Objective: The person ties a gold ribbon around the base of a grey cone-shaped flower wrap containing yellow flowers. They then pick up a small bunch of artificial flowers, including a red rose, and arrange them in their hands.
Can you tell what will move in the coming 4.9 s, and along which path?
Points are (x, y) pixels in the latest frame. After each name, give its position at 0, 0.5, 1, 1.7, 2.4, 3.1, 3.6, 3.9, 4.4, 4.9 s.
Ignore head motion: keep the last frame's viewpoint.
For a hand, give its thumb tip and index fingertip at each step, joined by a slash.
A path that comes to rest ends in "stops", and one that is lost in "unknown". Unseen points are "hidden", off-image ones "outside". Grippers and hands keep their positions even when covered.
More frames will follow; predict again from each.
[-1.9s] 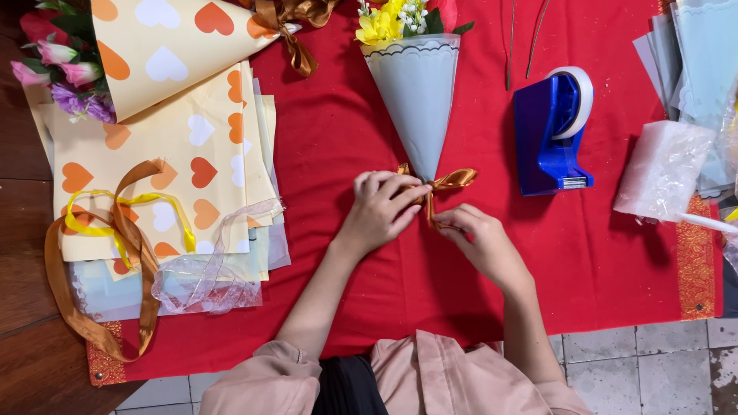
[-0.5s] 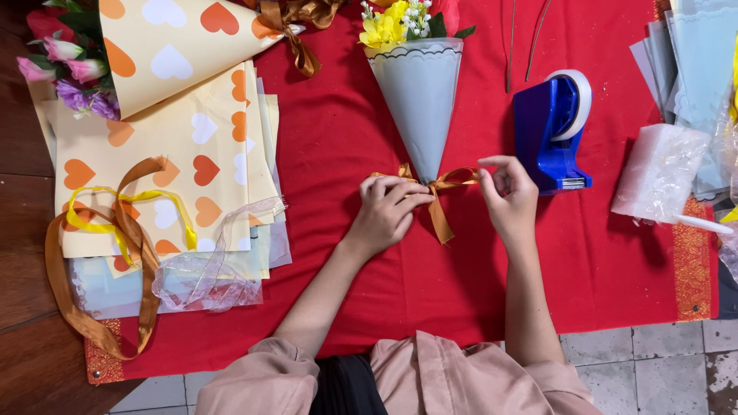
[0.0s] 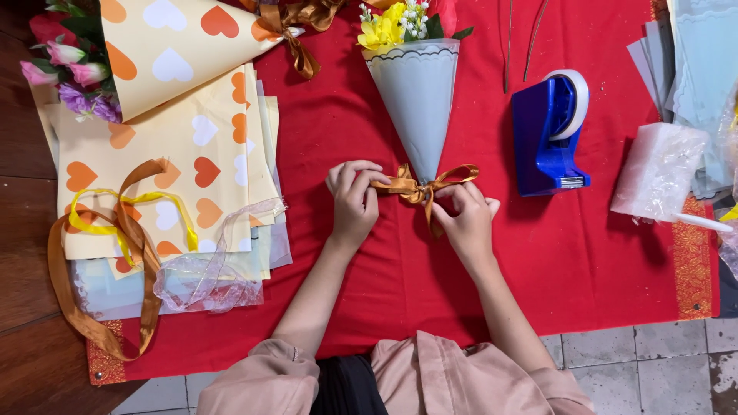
grey cone bouquet with yellow flowers and gold ribbon: (415, 91) (420, 86) (427, 86) (427, 89) (471, 126) (489, 63) outside outside outside outside
left hand: (364, 186)/(386, 185) (365, 180)/(367, 156) (406, 170)/(421, 167) (395, 123)/(410, 124) outside (300, 3)/outside (369, 99)/(368, 86) stops
right hand: (430, 206)/(438, 197) (435, 199)/(443, 200) (436, 194)/(445, 202) (446, 192)/(445, 202) (451, 218)/(442, 222) (456, 178)/(447, 179) outside/(426, 10) outside (412, 0)/(427, 9) (409, 11)/(423, 6)

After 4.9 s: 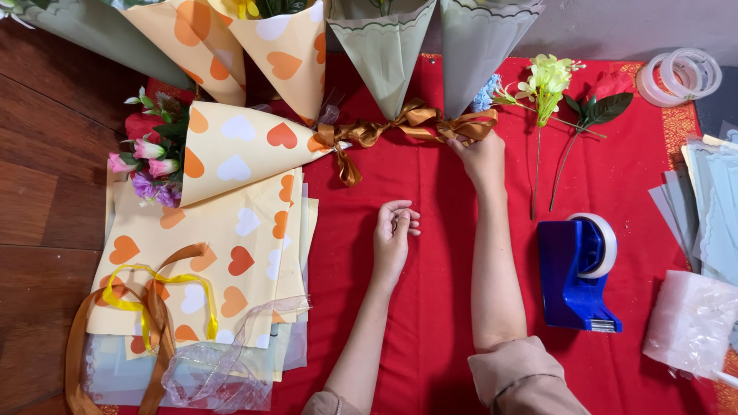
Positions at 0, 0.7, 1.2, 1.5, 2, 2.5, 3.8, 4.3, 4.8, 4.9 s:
grey cone bouquet with yellow flowers and gold ribbon: (479, 44) (515, 225) stops
bunch of artificial flowers with red rose: (558, 104) (564, 101) outside (644, 287) (569, 283) (460, 252) stops
right hand: (445, 141)/(458, 138) (551, 137)/(571, 126) (711, 118)/(728, 98) (574, 269)/(570, 269) (504, 286)/(510, 278) (479, 293)/(489, 264) (498, 277)/(508, 259) stops

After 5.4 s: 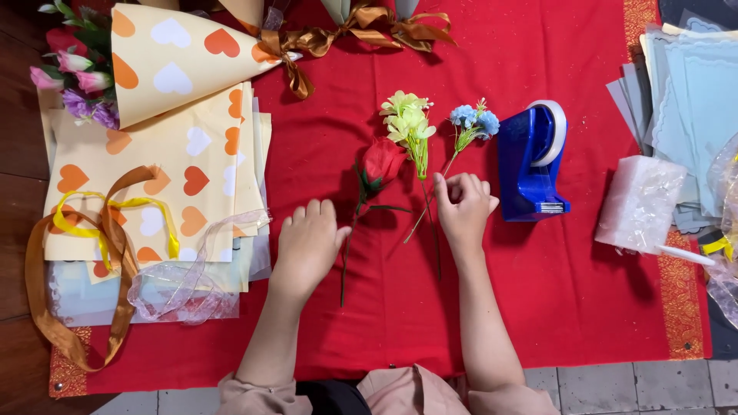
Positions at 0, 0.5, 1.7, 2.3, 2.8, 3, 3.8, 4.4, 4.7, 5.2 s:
bunch of artificial flowers with red rose: (412, 150) (405, 136) (432, 117) (439, 114) (442, 113) (442, 114) (438, 116) (425, 113) (432, 122) (453, 131)
left hand: (350, 236)/(336, 221) (363, 208)/(360, 211) (404, 182)/(414, 181) (412, 176)/(419, 190) (412, 183)/(413, 190) (413, 183)/(414, 191) (411, 181)/(414, 188) (405, 181)/(411, 192) (416, 192)/(418, 203) (424, 199)/(430, 205)
right hand: (435, 177)/(444, 189) (435, 182)/(434, 173) (412, 174)/(409, 167) (414, 170)/(415, 170) (412, 171)/(411, 177) (410, 175)/(411, 179) (415, 170)/(412, 175) (421, 168)/(412, 172) (420, 180)/(422, 181) (428, 177)/(425, 182)

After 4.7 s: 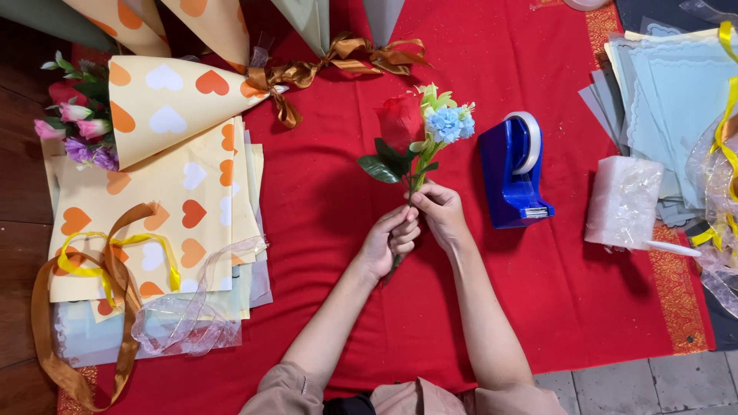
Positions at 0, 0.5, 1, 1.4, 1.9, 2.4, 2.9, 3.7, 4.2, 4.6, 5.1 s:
bunch of artificial flowers with red rose: (417, 141) (438, 148) (401, 130) (398, 127) (401, 128) (398, 128) (389, 128) (396, 130) (393, 126) (390, 125) (394, 130)
left hand: (408, 208)/(411, 219) (416, 214)/(422, 220) (389, 201)/(395, 211) (385, 199)/(392, 211) (387, 198)/(393, 212) (386, 197)/(392, 211) (381, 196)/(387, 210) (385, 196)/(394, 206) (388, 196)/(394, 206) stops
right hand: (411, 196)/(413, 197) (419, 193)/(416, 198) (497, 183)/(492, 177) (535, 193)/(534, 194) (545, 180)/(540, 184) (538, 227)/(532, 236) (535, 225)/(530, 235) (423, 208)/(412, 210) (387, 186)/(401, 174) (383, 184)/(404, 174) (401, 186)/(400, 186)

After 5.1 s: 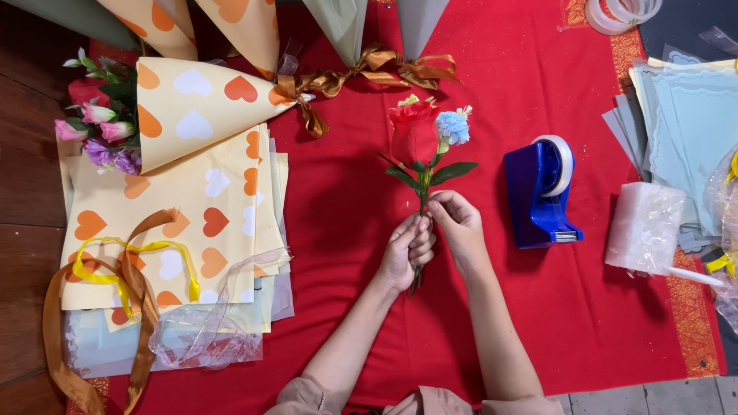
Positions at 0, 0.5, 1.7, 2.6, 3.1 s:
bunch of artificial flowers with red rose: (427, 148) (440, 163) (448, 163) (469, 163) (470, 164)
left hand: (419, 217)/(422, 229) (433, 237)/(427, 247) (433, 240)/(425, 249) (440, 227)/(442, 240) (440, 230)/(444, 242)
right hand: (431, 204)/(429, 204) (438, 218)/(432, 205) (439, 222)/(444, 203) (446, 216)/(441, 218) (447, 220)/(443, 211)

